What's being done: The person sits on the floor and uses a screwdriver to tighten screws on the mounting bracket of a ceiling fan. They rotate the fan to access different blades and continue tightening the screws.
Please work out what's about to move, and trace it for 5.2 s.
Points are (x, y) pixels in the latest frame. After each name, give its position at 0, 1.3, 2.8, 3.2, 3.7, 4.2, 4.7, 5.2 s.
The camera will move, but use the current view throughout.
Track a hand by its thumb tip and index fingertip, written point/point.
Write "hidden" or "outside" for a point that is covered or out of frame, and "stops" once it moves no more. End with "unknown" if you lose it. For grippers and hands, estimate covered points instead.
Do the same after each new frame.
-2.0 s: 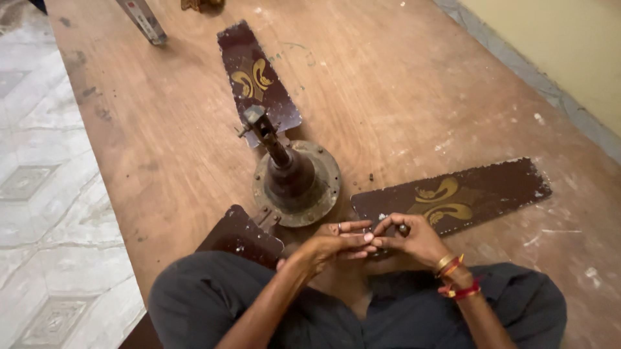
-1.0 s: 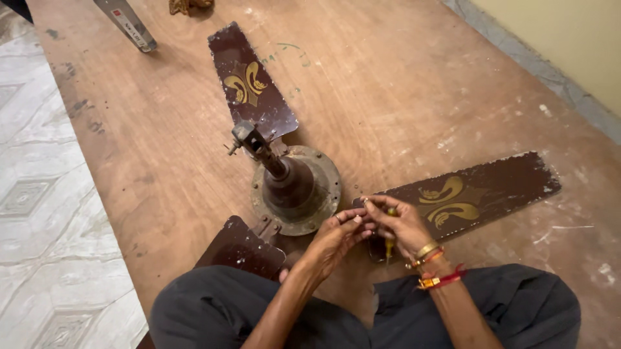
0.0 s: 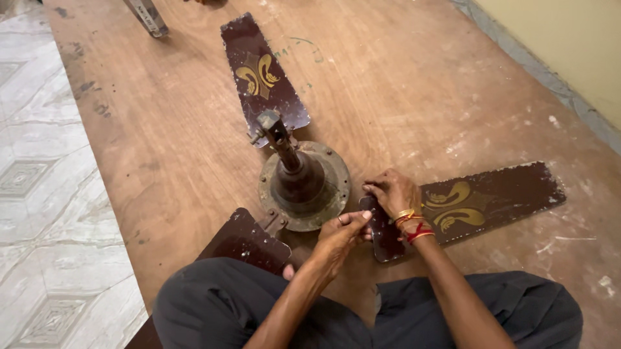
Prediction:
brown fan blade with gold motif: (461, 207) (461, 207) (461, 207) (461, 207) (463, 213) (452, 206) (474, 223) (456, 219)
small yellow screwdriver: hidden (416, 242) (426, 252) (428, 251) (426, 266) (425, 278) (419, 272) (403, 270)
small metal screw: (367, 188) (385, 219) (387, 237) (388, 240) (349, 222) (356, 221) (348, 217) (355, 219)
left hand: (365, 214)/(369, 216) (379, 221)/(378, 217) (382, 241)/(387, 241) (383, 242)/(387, 243) (342, 228)/(348, 225) (350, 228)/(356, 225) (344, 222)/(348, 221) (350, 222)/(354, 219)
right hand: (368, 186)/(372, 182) (393, 221)/(389, 219) (393, 244)/(387, 233) (395, 252)/(392, 235) (454, 214)/(449, 228) (419, 226)/(420, 240) (433, 218)/(431, 229) (420, 217)/(417, 226)

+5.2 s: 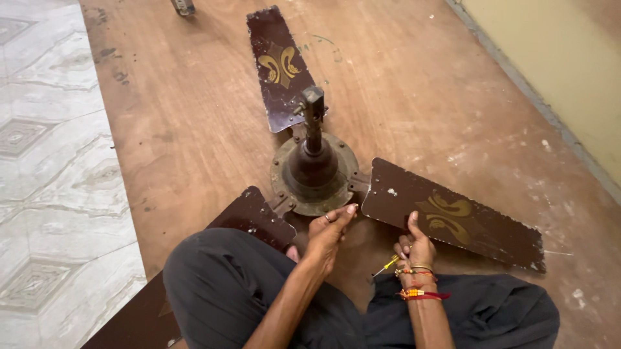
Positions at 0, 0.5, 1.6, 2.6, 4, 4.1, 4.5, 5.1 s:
small yellow screwdriver: (393, 261) (391, 282) (412, 239) (398, 175) hidden hidden hidden hidden
small metal screw: (355, 207) (359, 203) (386, 212) (364, 166) (342, 175) (342, 174) (340, 175) hidden
left hand: (350, 209)/(354, 208) (353, 207)/(359, 207) (364, 213)/(368, 230) (367, 202)/(368, 230) stops
right hand: (414, 212)/(410, 221) (399, 230)/(395, 234) (393, 217)/(393, 207) (369, 170)/(371, 165) (348, 173)/(346, 168) (347, 173)/(346, 168) (345, 174)/(343, 169) (341, 178)/(340, 174)

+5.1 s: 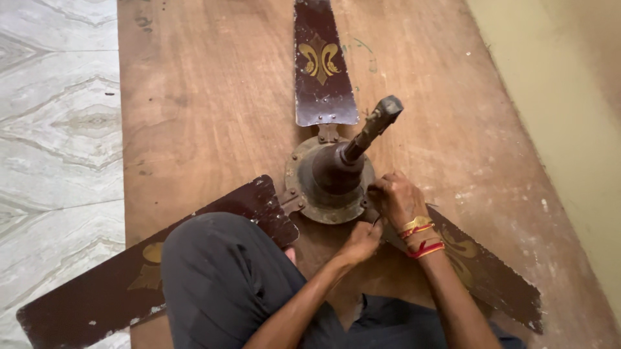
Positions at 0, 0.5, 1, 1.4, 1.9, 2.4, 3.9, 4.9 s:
right hand: (373, 194)/(373, 189) (372, 186)/(377, 186) (379, 182)/(384, 188) (374, 194)/(374, 186) (371, 192)/(371, 187) (366, 188)/(373, 185) (379, 207)/(379, 191) (377, 201)/(380, 197)

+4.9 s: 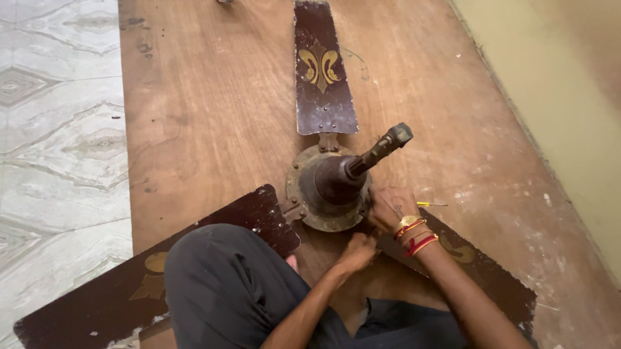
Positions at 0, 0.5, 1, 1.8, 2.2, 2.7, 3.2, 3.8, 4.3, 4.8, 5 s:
brown fan blade with gold motif: (454, 256) (457, 258) (454, 253) (451, 254) (456, 248) (450, 245) (465, 244) (465, 244) (458, 243) (455, 248) (455, 250)
small yellow screwdriver: (420, 204) (426, 198) (421, 194) (414, 218) (411, 230) (432, 264) (421, 293) (416, 288) (429, 232) (389, 209) (383, 206)
small metal screw: hidden hidden hidden hidden hidden hidden (392, 283) (394, 281) (403, 223) (373, 208) (368, 206)
left hand: (380, 230)/(376, 256) (382, 229)/(381, 255) (381, 228)/(380, 252) (380, 228)/(380, 244) (384, 225)/(383, 251) (382, 227)/(376, 250) (365, 243)/(400, 261) (376, 247)/(380, 255) (380, 220)/(392, 234) (376, 220)/(388, 234) (376, 221)/(387, 235)
right hand: (376, 205)/(379, 201) (379, 204)/(376, 189) (374, 212)/(371, 192) (383, 192)/(385, 196) (422, 213)/(419, 201) (412, 250)/(409, 255) (403, 285)/(402, 275) (396, 284)/(399, 278) (409, 228)/(406, 222) (374, 207)/(375, 198) (373, 206)/(368, 197)

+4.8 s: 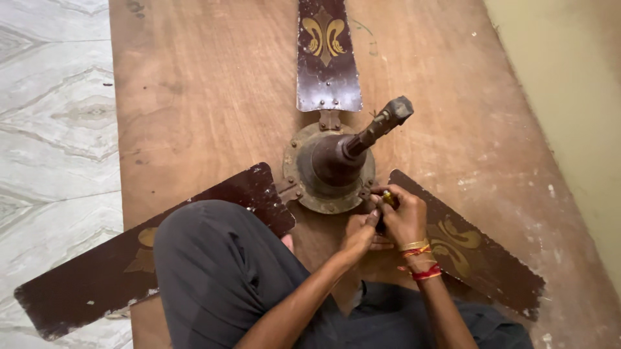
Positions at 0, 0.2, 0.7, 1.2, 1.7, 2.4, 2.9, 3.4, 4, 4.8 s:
brown fan blade with gold motif: (454, 242) (455, 244) (452, 239) (449, 231) stops
small yellow screwdriver: (389, 200) (383, 197) (386, 195) (383, 193) (370, 191) (372, 193) (373, 195) (376, 191) (372, 196) (413, 204)
small metal screw: (373, 198) (367, 195) (366, 193) (363, 190) (358, 192) hidden hidden hidden hidden hidden
left hand: (375, 209)/(386, 224) (375, 210)/(385, 225) (379, 211)/(382, 227) (380, 209)/(385, 223) (384, 222)/(391, 221) stops
right hand: (374, 196)/(376, 187) (372, 196)/(368, 186) (372, 192)/(372, 185) (372, 192)/(370, 184) (366, 194)/(365, 184) (359, 192)/(373, 188) (372, 194)/(365, 185) (372, 192)/(373, 186) (369, 197)/(367, 186) (367, 196)/(370, 186)

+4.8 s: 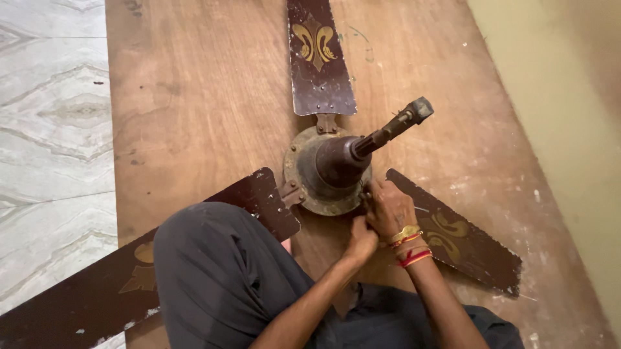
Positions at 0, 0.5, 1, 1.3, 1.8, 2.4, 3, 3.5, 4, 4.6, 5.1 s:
small yellow screwdriver: (412, 207) (417, 208) (416, 208) (418, 207) (417, 207) (418, 210) (417, 203) (418, 205) (410, 221) (416, 215) (417, 198)

